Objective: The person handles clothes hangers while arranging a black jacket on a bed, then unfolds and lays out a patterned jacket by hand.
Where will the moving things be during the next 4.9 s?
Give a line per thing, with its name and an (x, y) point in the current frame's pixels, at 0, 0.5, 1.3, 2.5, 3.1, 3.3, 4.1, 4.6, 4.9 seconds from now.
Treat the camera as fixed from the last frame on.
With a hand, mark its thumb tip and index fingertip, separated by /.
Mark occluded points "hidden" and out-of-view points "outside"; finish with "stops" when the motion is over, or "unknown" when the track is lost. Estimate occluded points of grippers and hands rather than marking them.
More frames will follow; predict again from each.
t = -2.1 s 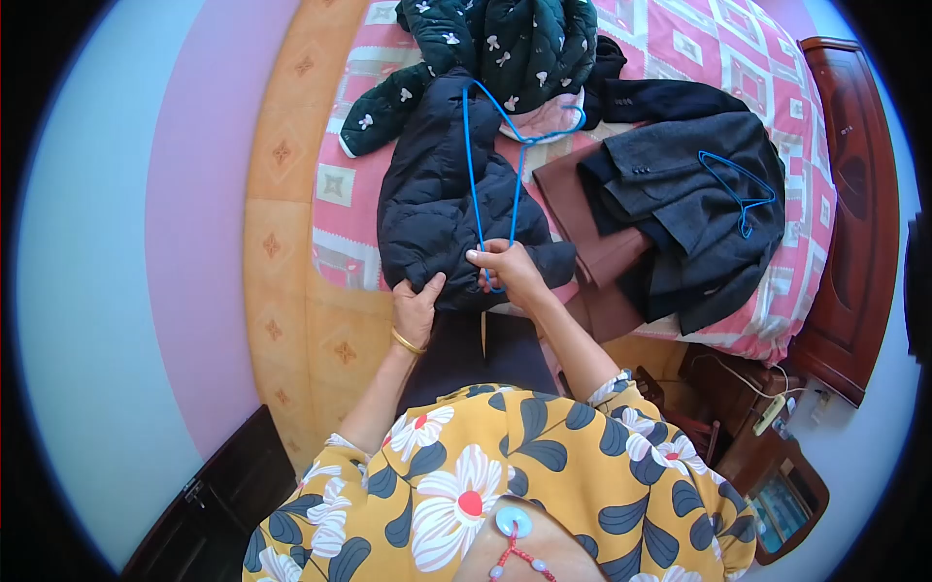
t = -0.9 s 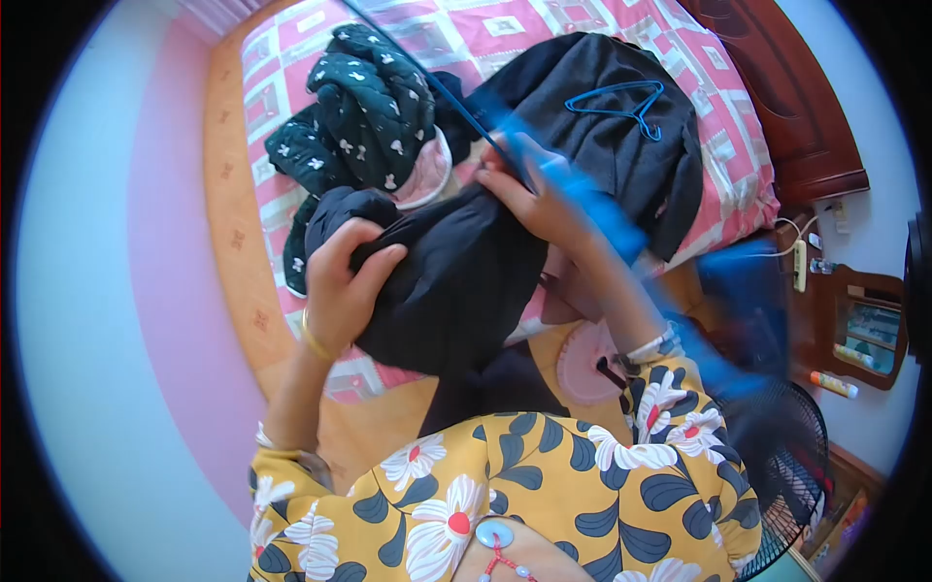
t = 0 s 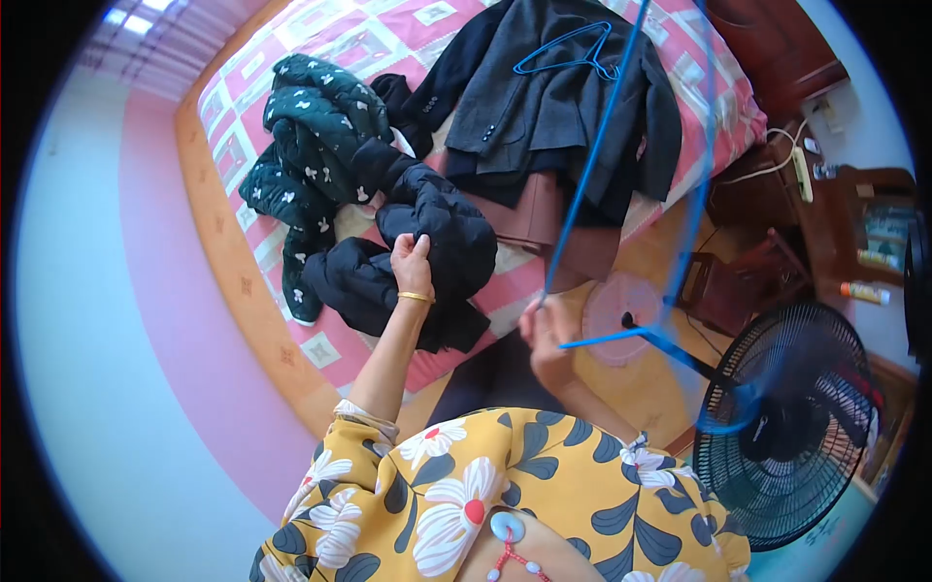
black puffer jacket: (415, 262) (404, 270) (411, 264) (387, 264) (393, 274) (398, 276) (403, 277) (394, 276) (398, 270)
blue clothes hanger: (641, 218) (462, 244) (487, 261) (389, 292) (407, 289) (474, 332) (430, 275) (439, 301) (397, 309)
left hand: (430, 236)/(425, 242) (388, 249)/(387, 253) (377, 241)/(356, 234) (303, 279)/(309, 274) (328, 247)/(336, 244) (336, 242)/(343, 240) (335, 238)/(346, 234) (327, 245)/(339, 240) (328, 251)/(338, 244)
right hand: (540, 312)/(527, 313) (490, 346)/(487, 352) (500, 342)/(493, 347) (461, 338)/(457, 334) (464, 348)/(460, 346) (464, 361)/(461, 354) (473, 343)/(469, 341) (457, 341)/(455, 341) (449, 350)/(445, 348)

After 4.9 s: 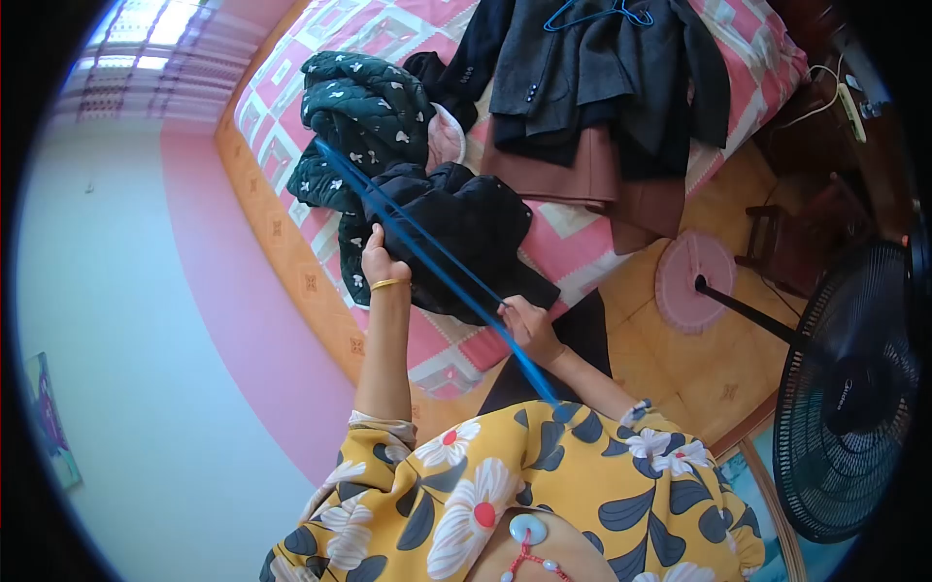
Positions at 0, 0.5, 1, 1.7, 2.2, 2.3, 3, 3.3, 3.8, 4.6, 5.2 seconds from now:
black puffer jacket: (451, 237) (448, 242) (451, 241) (447, 252) (435, 266) (440, 261) (424, 252) (435, 250) (424, 257) (427, 249) (431, 245)
blue clothes hanger: (451, 276) (479, 261) (462, 274) (510, 257) (497, 214) (491, 226) (421, 172) (399, 203) (369, 191) (483, 149) (455, 130)
left hand: (374, 225)/(385, 217) (376, 243)/(386, 237) (374, 241)/(388, 231) (371, 249)/(387, 241) (362, 310)/(346, 315) (406, 303)/(396, 313) (368, 284)/(363, 284) (412, 287)/(396, 295) (381, 308)/(395, 296) (414, 273)/(424, 267) (425, 279)/(428, 271)
right hand: (511, 317)/(507, 316) (522, 325)/(517, 323) (537, 319)/(534, 319) (524, 325)/(519, 320) (531, 295)/(527, 300) (530, 307)/(527, 309) (444, 277)/(449, 262) (426, 308)/(429, 293) (417, 295)/(420, 280) (456, 251)/(463, 253) (457, 243)/(464, 223)

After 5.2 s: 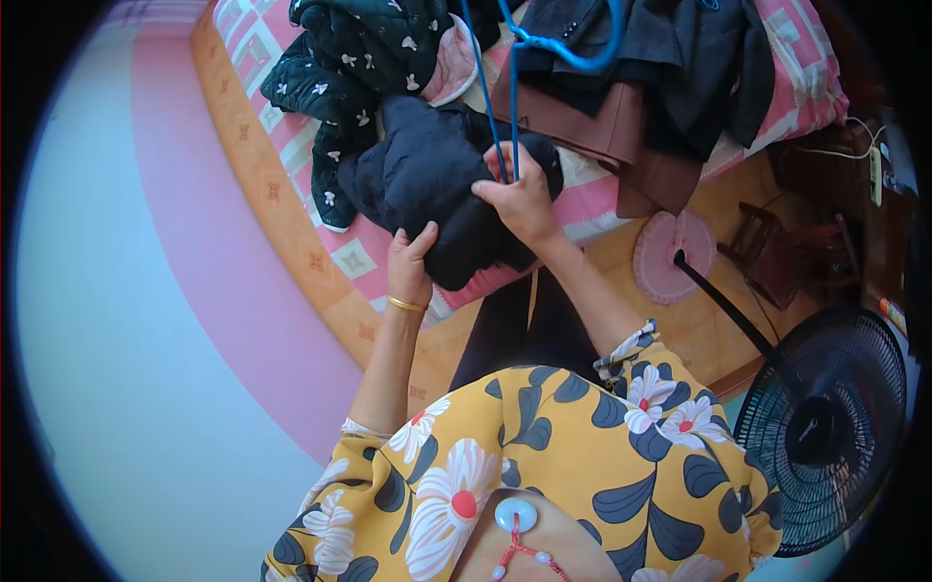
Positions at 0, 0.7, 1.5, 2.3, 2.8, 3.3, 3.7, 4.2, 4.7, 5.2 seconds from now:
black puffer jacket: (444, 182) (466, 179) (450, 190) (457, 196) (455, 202) (455, 196) (459, 193) (462, 206) (462, 201) (450, 201)
blue clothes hanger: (507, 51) (589, 178) (500, 233) (498, 222) (529, 260) (460, 227) (577, 181) (453, 229) (516, 203) (553, 257)
left hand: (430, 221)/(432, 210) (466, 151)/(467, 155) (419, 200)/(437, 196) (413, 191)/(417, 188) (410, 219)/(406, 211) (404, 244)/(398, 234) (425, 192)/(403, 190) (376, 228)/(377, 228) (404, 177)/(382, 181) (366, 208)/(366, 205)
right hand: (479, 185)/(492, 163) (556, 258)/(550, 265) (541, 311)/(538, 309) (541, 310)/(537, 314) (519, 310)/(517, 308) (526, 310)/(520, 311) (536, 282)/(528, 285) (509, 301)/(507, 303) (546, 299)/(540, 299) (509, 271)/(502, 271)

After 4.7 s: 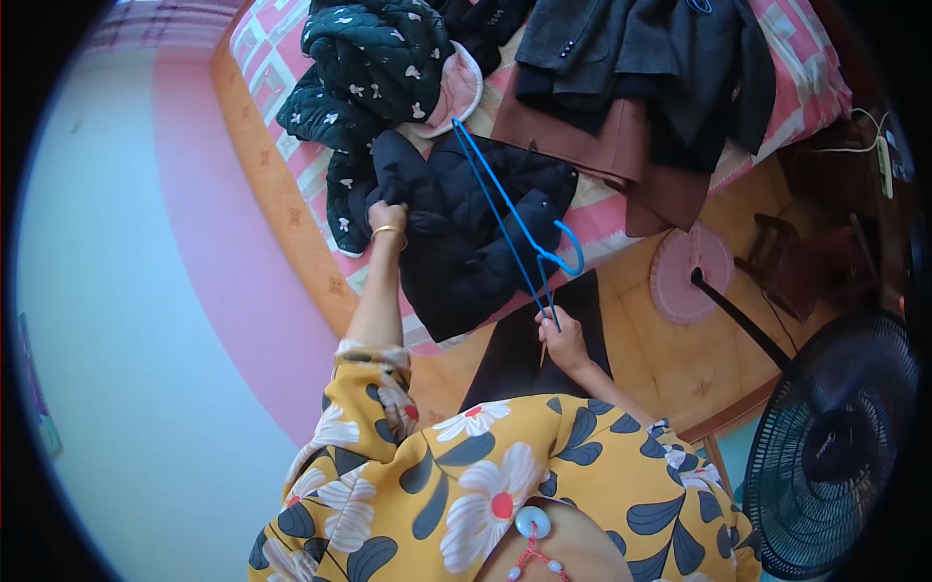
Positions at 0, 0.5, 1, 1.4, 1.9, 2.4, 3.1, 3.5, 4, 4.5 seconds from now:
black puffer jacket: (469, 226) (457, 225) (464, 225) (465, 223) (458, 197) (443, 204) (442, 209) (432, 204) (434, 199) (420, 210)
blue clothes hanger: (517, 226) (548, 277) (405, 234) (471, 194) (654, 224) (487, 224) (598, 208) (535, 251) (462, 216) (545, 196)
left hand: (411, 203)/(391, 207) (375, 233)/(376, 230) (395, 248)/(393, 244) (360, 207)/(364, 202) (424, 217)/(394, 213) (368, 196)/(366, 191) (357, 200)/(368, 197) (357, 184)/(366, 187) (355, 163)/(362, 169) (343, 165)/(345, 164)
right hand: (549, 320)/(544, 321) (504, 291)/(497, 292) (474, 293)/(473, 293) (506, 288)/(499, 293) (587, 272)/(579, 269) (550, 305)/(546, 303) (555, 302)/(547, 302) (524, 299)/(521, 300) (491, 312)/(488, 315) (528, 304)/(519, 306)

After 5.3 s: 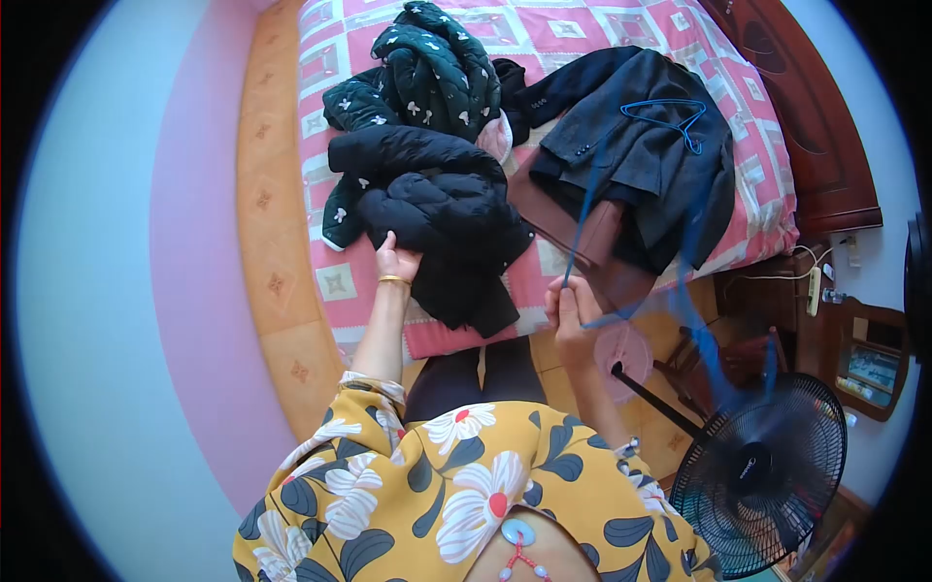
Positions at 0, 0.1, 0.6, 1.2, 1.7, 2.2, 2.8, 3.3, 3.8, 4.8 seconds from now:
black puffer jacket: (437, 218) (441, 218) (457, 246) (678, 66) (533, 165) (530, 192) (526, 193) (480, 197) (475, 194) (483, 205)
blue clothes hanger: (641, 247) (495, 241) (501, 259) (729, 190) (696, 182) (557, 217) (557, 247) (593, 169) (511, 219) (469, 230)
left hand: (388, 228)/(408, 219) (400, 222)/(418, 217) (422, 206)/(413, 224) unknown
right hand: (561, 294)/(555, 291) (535, 319)/(533, 319) (554, 338)/(550, 338) (673, 286)/(665, 287) (667, 281)/(660, 281) (557, 268)/(553, 272) (557, 313)/(550, 318) (568, 231)/(560, 233) (510, 274)/(507, 278) (514, 288)/(510, 289)

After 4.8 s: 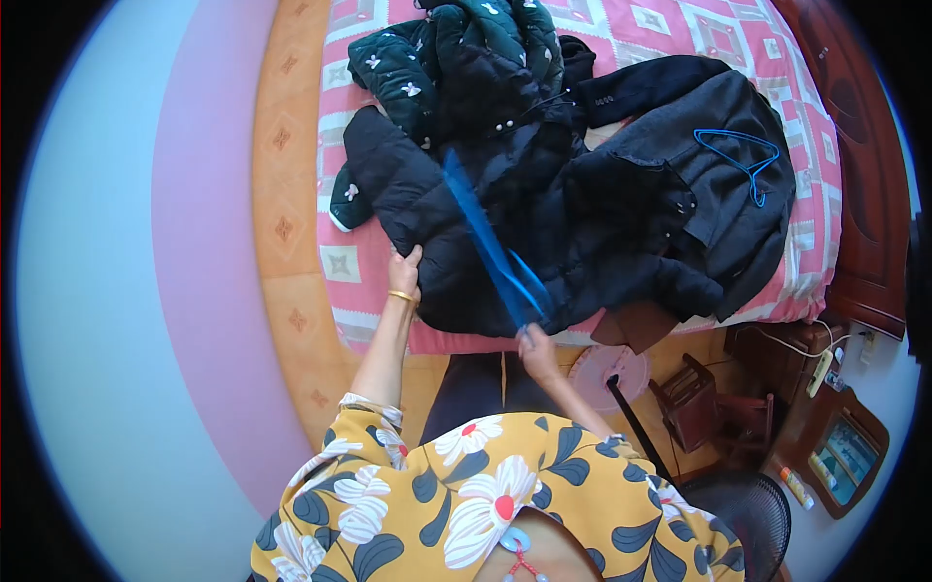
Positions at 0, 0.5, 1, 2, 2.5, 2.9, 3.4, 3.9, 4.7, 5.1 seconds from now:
black puffer jacket: (517, 218) (511, 237) (527, 244) (515, 237) (525, 219) (527, 237) (518, 255) (525, 267) (542, 268) (545, 276)
blue clothes hanger: (495, 255) (491, 272) (495, 315) (573, 264) (698, 222) (651, 247) (518, 306) (498, 343) (488, 403) (497, 349)
left hand: (424, 243)/(423, 231) (411, 250)/(410, 242) (426, 267)/(422, 257) (373, 192)/(364, 211) (549, 183)/(545, 163) (538, 345)/(543, 343) (451, 302)/(454, 303) (445, 319)/(450, 323) (456, 335)/(456, 347) (451, 343)/(454, 354)
right hand: (531, 334)/(527, 334) (530, 357)/(526, 357) (529, 372)/(527, 370) (585, 352)/(578, 357) (619, 313)/(613, 309) (605, 337)/(599, 334) (580, 364)/(580, 361) (569, 377)/(568, 373) (570, 395)/(564, 388) (579, 379)/(577, 376)

